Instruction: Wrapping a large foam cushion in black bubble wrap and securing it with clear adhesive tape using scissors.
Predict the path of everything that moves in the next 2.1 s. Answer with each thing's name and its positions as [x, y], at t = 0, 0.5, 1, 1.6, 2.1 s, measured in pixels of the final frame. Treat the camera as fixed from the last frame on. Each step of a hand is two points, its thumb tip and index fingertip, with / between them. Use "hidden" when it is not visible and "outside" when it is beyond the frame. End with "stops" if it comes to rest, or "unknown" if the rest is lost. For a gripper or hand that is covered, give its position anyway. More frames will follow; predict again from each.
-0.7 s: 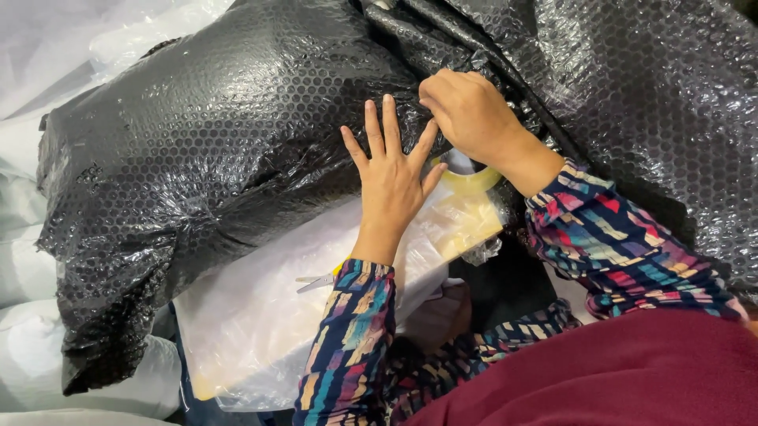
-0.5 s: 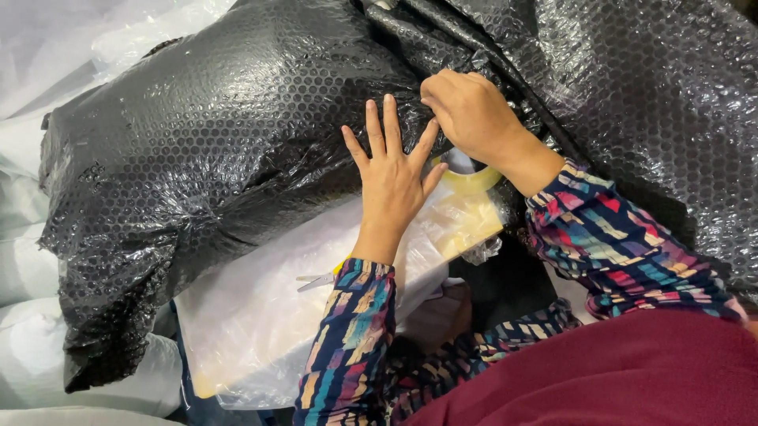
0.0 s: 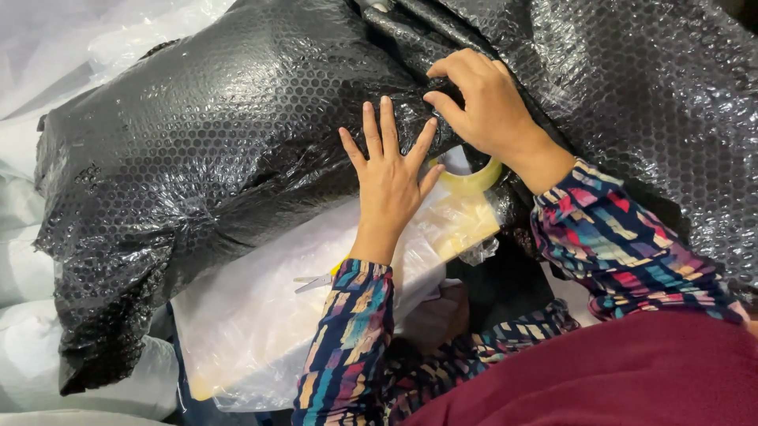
left hand: [447, 164]/[435, 117] [445, 169]/[432, 118] [428, 172]/[414, 124] [426, 172]/[413, 125] [392, 189]/[377, 146]
right hand: [432, 94]/[432, 78] [431, 94]/[434, 79] [445, 80]/[437, 77] [426, 93]/[432, 85] [431, 87]/[437, 93]

